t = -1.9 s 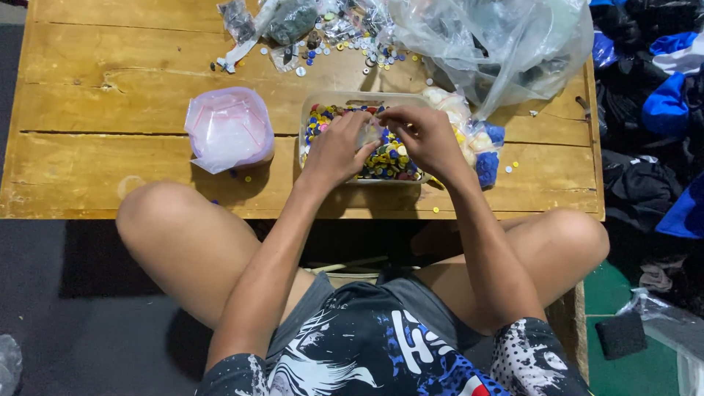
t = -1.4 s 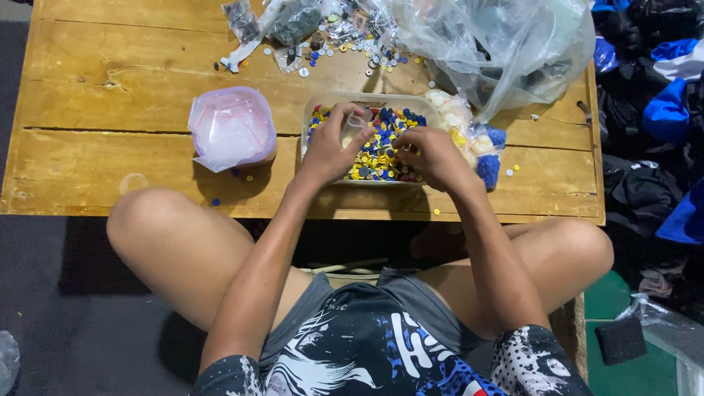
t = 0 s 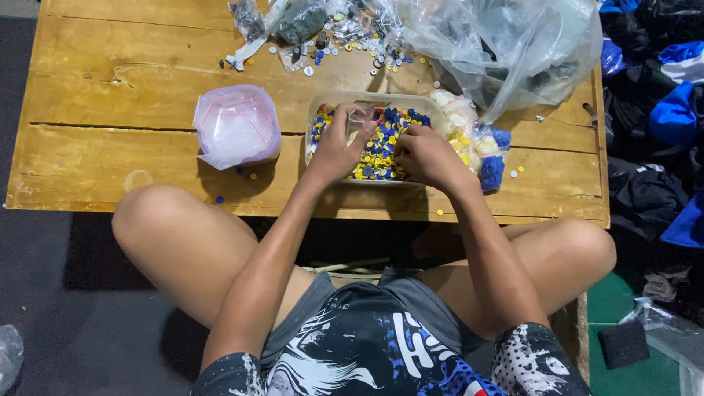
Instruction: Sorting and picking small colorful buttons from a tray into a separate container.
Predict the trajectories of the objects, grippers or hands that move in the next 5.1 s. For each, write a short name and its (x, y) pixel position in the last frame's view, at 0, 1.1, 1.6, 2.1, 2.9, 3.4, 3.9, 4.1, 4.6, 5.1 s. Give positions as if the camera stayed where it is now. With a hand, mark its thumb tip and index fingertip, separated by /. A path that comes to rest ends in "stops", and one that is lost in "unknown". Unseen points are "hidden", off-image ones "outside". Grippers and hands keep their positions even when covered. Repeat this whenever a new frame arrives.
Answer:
small clear plastic bag of cream buttons: (356, 128) (377, 136) (383, 142) (376, 141) (373, 137) (358, 126) (351, 120) (348, 118) (344, 119) (353, 124)
left hand: (379, 123)/(366, 114) (385, 158)/(379, 116) (386, 163)/(393, 134) (376, 159)/(385, 142) (381, 148)/(386, 139) (380, 125)/(365, 116) (363, 110)/(363, 97) (361, 104)/(352, 89) (362, 111)/(356, 107) (368, 118)/(366, 115)
right hand: (397, 160)/(397, 155) (396, 136)/(390, 125) (402, 136)/(396, 127) (397, 141)/(387, 134) (398, 140)/(388, 132) (423, 130)/(413, 111) (380, 165)/(356, 149) (404, 158)/(380, 134) (388, 136)/(378, 126) (390, 141)/(390, 134)

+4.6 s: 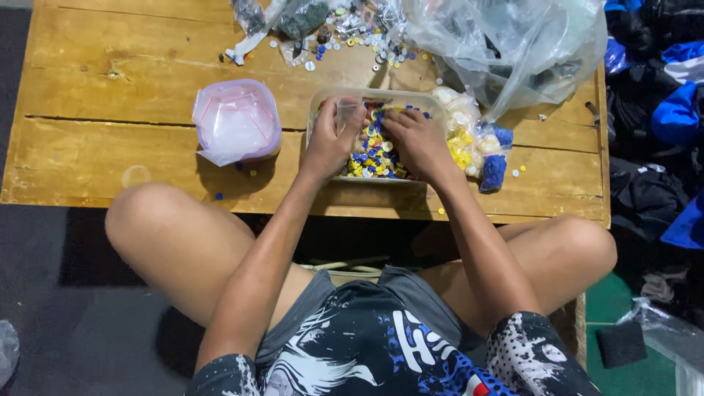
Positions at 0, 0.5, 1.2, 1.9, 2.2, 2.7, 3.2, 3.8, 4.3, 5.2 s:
small clear plastic bag of cream buttons: (347, 116) (356, 120) (354, 120) (365, 130) (349, 122) (364, 130) (352, 125) (350, 124) (357, 128) (357, 130)
left hand: (365, 107)/(359, 103) (371, 114)/(368, 111) (370, 117)/(367, 111) (371, 146)/(367, 124) (363, 116)/(363, 114) (367, 146)/(365, 125) (358, 120)/(362, 120) (358, 119)/(360, 120) (368, 130)/(366, 125) (371, 131)/(372, 124)
right hand: (390, 132)/(380, 123) (392, 138)/(392, 131) (398, 125)/(397, 115) (379, 123)/(375, 111) (384, 145)/(375, 132) (394, 124)/(391, 111) (386, 113)/(382, 106) (382, 129)/(378, 113) (387, 124)/(386, 112) (401, 148)/(398, 137)

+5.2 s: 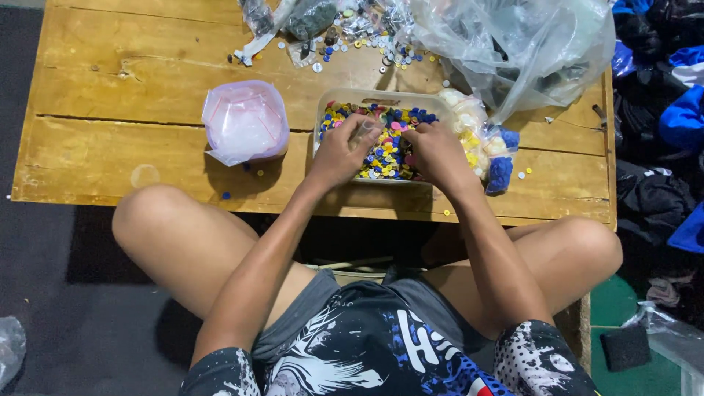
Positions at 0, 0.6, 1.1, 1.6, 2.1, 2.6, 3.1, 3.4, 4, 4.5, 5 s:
small clear plastic bag of cream buttons: (365, 132) (369, 133) (378, 133) (359, 125) (368, 134) (371, 138) (379, 141) (362, 128) (350, 120) (348, 120) (358, 124)
left hand: (380, 133)/(380, 125) (383, 136)/(380, 129) (390, 143)/(385, 132) (365, 115)/(370, 113) (381, 148)/(374, 118) (382, 159)/(385, 125) (377, 156)/(385, 136) (379, 139)/(371, 112) (372, 116)/(362, 109) (370, 118)/(359, 112) (376, 134)/(371, 119)
right hand: (408, 150)/(404, 139) (414, 111)/(410, 104) (403, 112)/(395, 102) (384, 130)/(375, 126) (398, 121)/(393, 112) (387, 139)/(381, 133) (404, 133)/(391, 123) (438, 119)/(426, 109) (397, 148)/(385, 127) (404, 136)/(396, 117) (396, 132)/(396, 113)

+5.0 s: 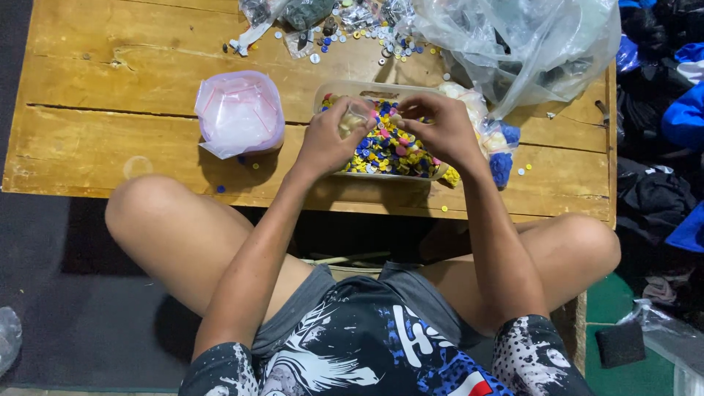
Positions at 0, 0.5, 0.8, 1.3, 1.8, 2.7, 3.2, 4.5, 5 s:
small clear plastic bag of cream buttons: (355, 117) (365, 125) (336, 106) (341, 109) (349, 113) (375, 127) (376, 127) (369, 124) (374, 130)
left hand: (374, 128)/(368, 111) (377, 131)/(375, 119) (349, 91)/(354, 96) (359, 99)/(360, 100) (365, 103)/(366, 103) (388, 135)/(384, 125) (389, 136)/(388, 127) (384, 126)/(381, 120) (385, 133)/(382, 128)
right hand: (394, 125)/(395, 106) (397, 105)/(386, 89) (356, 136)/(343, 130) (372, 139)/(366, 135) (383, 130)/(377, 124) (410, 113)/(413, 108) (433, 120)/(427, 112) (402, 150)/(401, 142) (408, 136)/(401, 129)

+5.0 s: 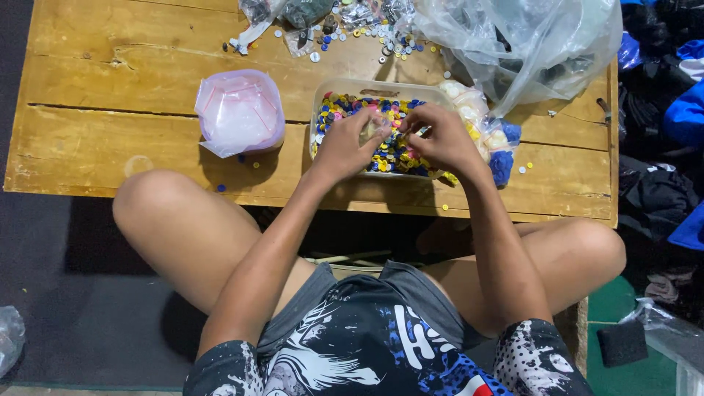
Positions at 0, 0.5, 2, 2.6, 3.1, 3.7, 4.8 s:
small clear plastic bag of cream buttons: (374, 129) (381, 131) (373, 110) (368, 112) (352, 93) (339, 96) (343, 103)
left hand: (385, 132)/(382, 127) (388, 150)/(381, 130) (380, 118)/(380, 115) (384, 100)/(378, 106) (372, 80)/(366, 84) (354, 85)/(351, 92) (360, 93)/(357, 107)
right hand: (408, 135)/(402, 127) (395, 123)/(391, 114) (389, 156)/(382, 128) (404, 135)/(392, 118) (410, 128)/(401, 115) (408, 139)/(404, 126) (409, 129)/(403, 117)

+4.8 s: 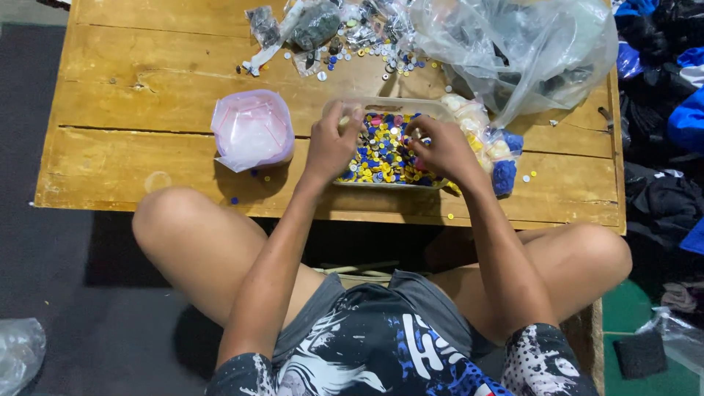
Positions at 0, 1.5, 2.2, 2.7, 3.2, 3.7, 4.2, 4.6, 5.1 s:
small clear plastic bag of cream buttons: (349, 118) (335, 105) (349, 111) (351, 113) (345, 111) (347, 115) (378, 132) (380, 129) (379, 135)
left hand: (364, 107)/(362, 121) (353, 97)/(348, 98) (368, 103)/(360, 99) (370, 105)/(362, 106) (364, 104)/(357, 102) (366, 107)/(357, 109) (387, 145)/(385, 130) (385, 148)/(392, 122) (388, 147)/(394, 125)
right hand: (412, 140)/(406, 129) (339, 149)/(338, 141) (348, 161)/(343, 137) (353, 144)/(369, 150) (354, 168)/(360, 155) (365, 160)/(366, 154) (386, 118)/(385, 114) (397, 113)/(388, 107) (391, 132)/(383, 121)

